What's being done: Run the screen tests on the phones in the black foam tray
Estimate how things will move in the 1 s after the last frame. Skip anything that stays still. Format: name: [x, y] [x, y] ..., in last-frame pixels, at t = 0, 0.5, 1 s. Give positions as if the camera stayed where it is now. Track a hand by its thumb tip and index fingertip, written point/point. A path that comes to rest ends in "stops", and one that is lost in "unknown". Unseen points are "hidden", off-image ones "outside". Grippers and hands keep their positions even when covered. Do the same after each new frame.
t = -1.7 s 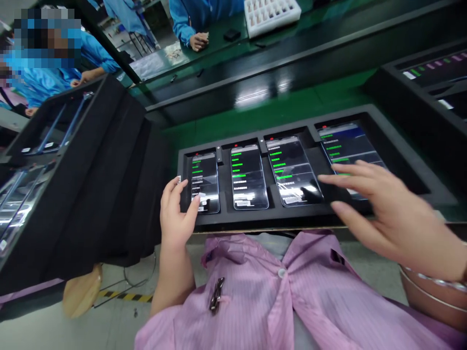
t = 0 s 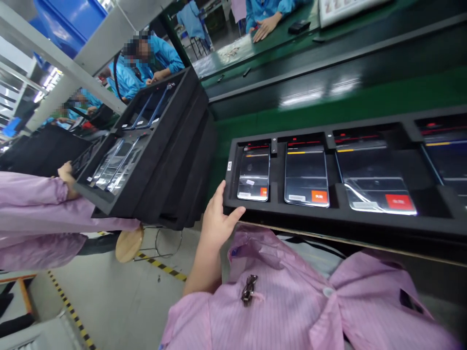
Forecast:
left hand: [239, 202]/[221, 180] [229, 194]/[212, 170] [261, 213]/[248, 184]

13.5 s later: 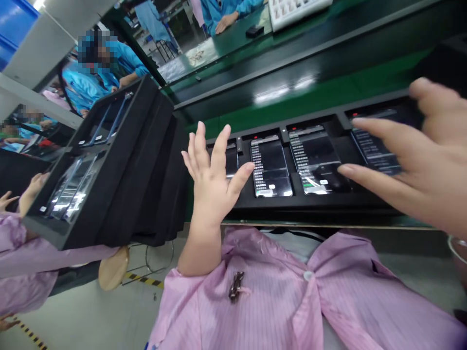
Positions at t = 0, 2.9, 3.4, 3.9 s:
black foam tray with four phones: [295, 165] [296, 166] [301, 156] [298, 165]
left hand: [257, 166]/[234, 131] [210, 210]/[198, 192] [178, 188]/[186, 176] [268, 202]/[260, 179]

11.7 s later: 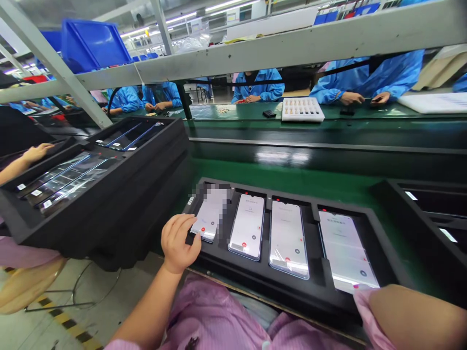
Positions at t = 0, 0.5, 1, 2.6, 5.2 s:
left hand: [196, 231]/[197, 220] [196, 231]/[197, 219] [256, 201]/[249, 197] [258, 211]/[245, 196] unknown

